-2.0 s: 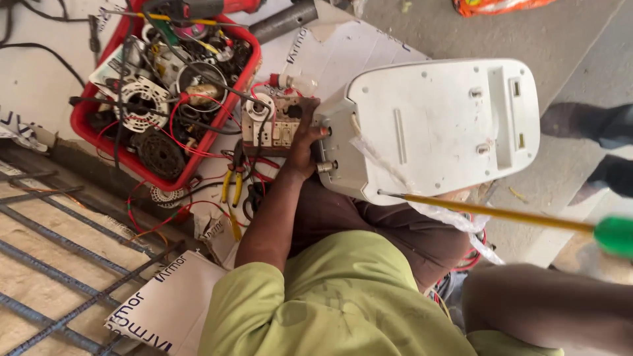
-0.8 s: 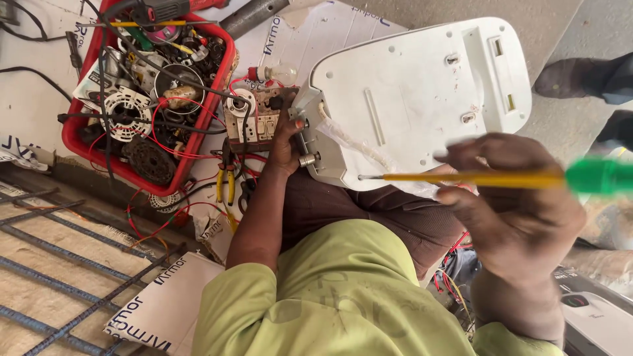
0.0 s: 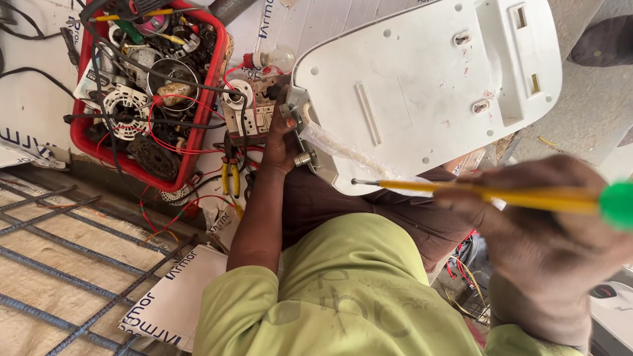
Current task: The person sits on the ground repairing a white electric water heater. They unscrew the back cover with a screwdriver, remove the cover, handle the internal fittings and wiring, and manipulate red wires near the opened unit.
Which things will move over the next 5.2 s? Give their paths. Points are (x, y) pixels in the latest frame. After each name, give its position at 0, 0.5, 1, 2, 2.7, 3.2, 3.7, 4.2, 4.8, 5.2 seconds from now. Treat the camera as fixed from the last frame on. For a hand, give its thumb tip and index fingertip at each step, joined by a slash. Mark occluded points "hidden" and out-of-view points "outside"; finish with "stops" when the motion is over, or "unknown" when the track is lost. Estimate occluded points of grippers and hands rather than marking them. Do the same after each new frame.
long yellow screwdriver with green handle: (514, 197) (504, 233) (509, 205) (513, 211) (513, 210) (511, 213) (513, 171) (520, 186) (517, 189) (520, 183)
right hand: (445, 189)/(484, 179) (426, 218)/(437, 197) (443, 202)/(466, 179) (449, 205)/(458, 187) (437, 205)/(463, 181) (442, 198)/(468, 178) (465, 175)/(490, 149) (446, 204)/(475, 174) (449, 195)/(495, 152) (444, 200)/(490, 153)

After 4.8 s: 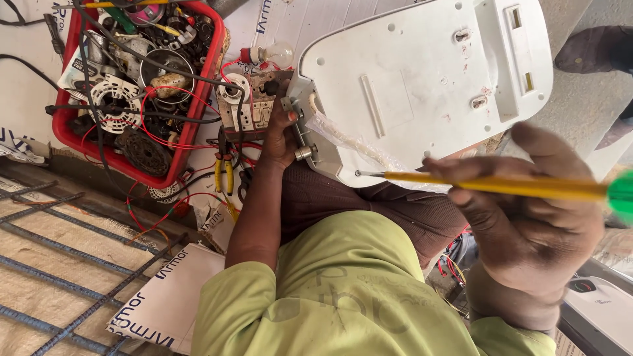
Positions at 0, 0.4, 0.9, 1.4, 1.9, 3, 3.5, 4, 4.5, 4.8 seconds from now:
white electric water heater: (421, 86) (423, 84) (422, 83) (424, 79) (418, 76) (408, 79) (410, 84) (492, 116) (537, 133) (540, 122)
long yellow screwdriver with green handle: (514, 186) (518, 180) (518, 195) (599, 238) (391, 207) (400, 231) stops
left hand: (293, 116)/(291, 81) (295, 115)/(291, 80) (294, 113)/(292, 79) (301, 113)/(283, 85) (302, 106)/(285, 73) (297, 103)/(284, 74) (302, 90)/(288, 67) (403, 147)/(389, 104) (467, 160)/(466, 114) (475, 149)/(450, 118)
right hand: (449, 191)/(497, 148) (446, 196)/(493, 148) (434, 199)/(462, 178) (561, 238)/(556, 223) (388, 232)/(384, 215) (351, 185)/(350, 175) (330, 188)/(354, 156) (526, 178)/(569, 150) (556, 181)/(604, 167) (503, 180)/(515, 171)

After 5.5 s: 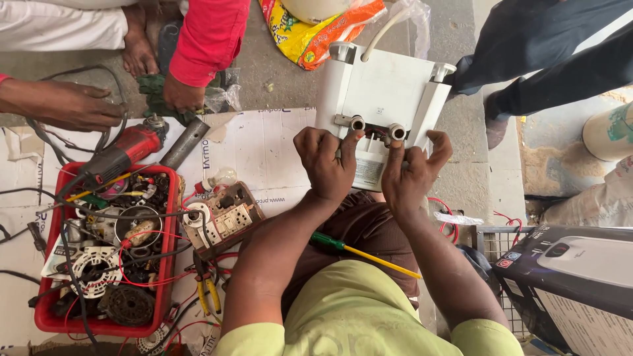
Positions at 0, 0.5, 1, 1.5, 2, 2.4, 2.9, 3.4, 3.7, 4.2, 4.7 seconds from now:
white electric water heater: (384, 111) (378, 126) (365, 136) (364, 131) (360, 125) (361, 117) (341, 101) (346, 105) (343, 101) (329, 97) (353, 98)
left hand: (359, 132)/(343, 147) (356, 145)/(338, 161) (337, 166)/(322, 181) (342, 166)/(322, 176) (327, 156)/(317, 167) (329, 152)/(298, 137) (315, 127)/(269, 141) (307, 156)/(265, 159) (303, 168)/(264, 171) (287, 160)/(238, 148) (360, 92)/(314, 29)
right hand: (396, 141)/(401, 160) (430, 127)/(457, 99) (427, 117)/(421, 101) (415, 104)/(418, 95) (410, 72)/(415, 68) (412, 53)/(419, 48) (391, 67)/(399, 65) (431, 24)/(439, 27) (423, 11)/(433, 15) (385, 21)/(394, 21) (382, 76)/(390, 69)

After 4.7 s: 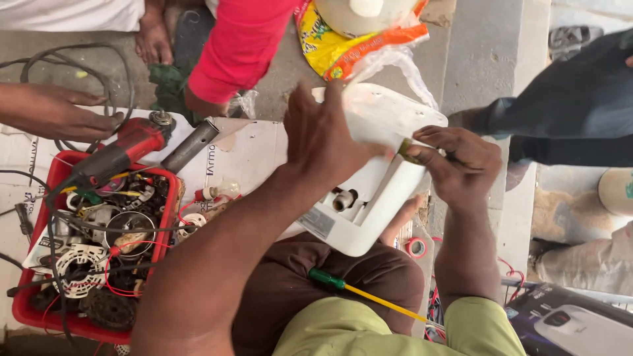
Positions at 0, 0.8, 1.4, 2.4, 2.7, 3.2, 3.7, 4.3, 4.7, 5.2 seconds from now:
white electric water heater: (374, 168) (389, 198) (355, 208) (363, 190) (364, 166) (368, 157) (369, 175) (366, 153) (371, 144) (375, 152)
left hand: (383, 163)/(341, 86) (345, 164)/(330, 157) (306, 208)/(284, 207) (328, 170)/(310, 166) (324, 159)/(307, 156) (320, 167)/(304, 166) (297, 162)/(306, 187) (312, 137)/(309, 161) (316, 123)/(310, 140) (323, 122)/(314, 147)
right hand: (411, 149)/(422, 145) (413, 266)/(430, 255) (389, 289)/(392, 265) (416, 180)/(413, 189) (417, 162)/(417, 169) (411, 156)/(415, 166) (435, 159)/(418, 165) (420, 139)/(411, 144) (417, 130)/(412, 134) (432, 123)/(426, 137)

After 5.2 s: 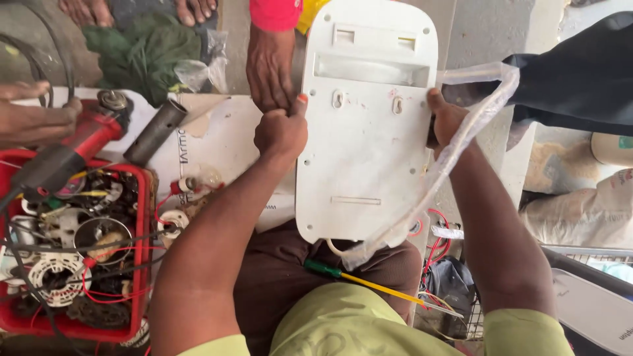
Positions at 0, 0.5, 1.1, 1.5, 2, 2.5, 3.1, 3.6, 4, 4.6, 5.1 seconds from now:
white electric water heater: (366, 124) (380, 143) (350, 159) (345, 166) (338, 165) (345, 163) (325, 160) (330, 174) (323, 179) (329, 186) (326, 191)
left hand: (304, 93)/(295, 122) (304, 143)/(315, 170) (314, 196)/(325, 206) (303, 201)/(323, 202) (288, 201)/(312, 206) (294, 189)/(310, 203) (269, 176)/(288, 184) (260, 166)/(275, 165) (242, 169)/(258, 168) (230, 168)/(245, 165) (228, 164)/(245, 164)
right hand: (433, 85)/(424, 100) (431, 70)/(431, 85) (370, 81)/(391, 94) (347, 84)/(377, 95) (353, 77)/(369, 84) (368, 84)/(373, 91) (388, 122)/(390, 119) (383, 139)/(398, 131) (379, 135)/(392, 139) (440, 233)/(440, 211) (404, 229)/(409, 193)

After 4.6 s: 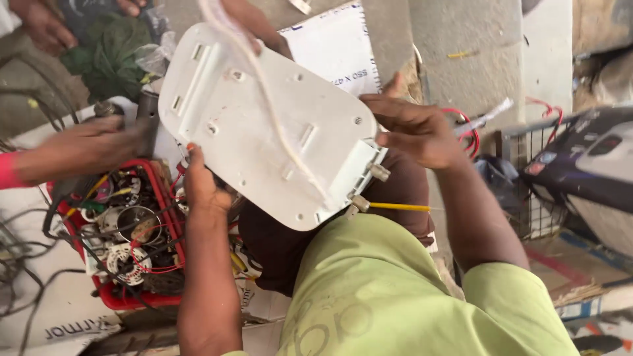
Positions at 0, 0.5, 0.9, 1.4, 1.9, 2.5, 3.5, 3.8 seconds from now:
white electric water heater: (275, 129) (280, 135) (265, 135) (253, 155) (229, 158) (242, 149) (222, 154) (214, 145)
left hand: (194, 146)/(213, 141) (193, 144)/(213, 140) (186, 151)/(197, 150) (235, 209)/(204, 176) (145, 178)/(133, 165) (141, 157)/(150, 188) (103, 153)/(152, 170) (174, 158)/(168, 182)
right hand: (384, 130)/(376, 106) (350, 141)/(342, 102) (331, 107)/(330, 81) (282, 78)/(293, 65) (255, 74)/(274, 69) (265, 44)/(323, 63) (280, 152)/(253, 87) (262, 139)/(253, 90)

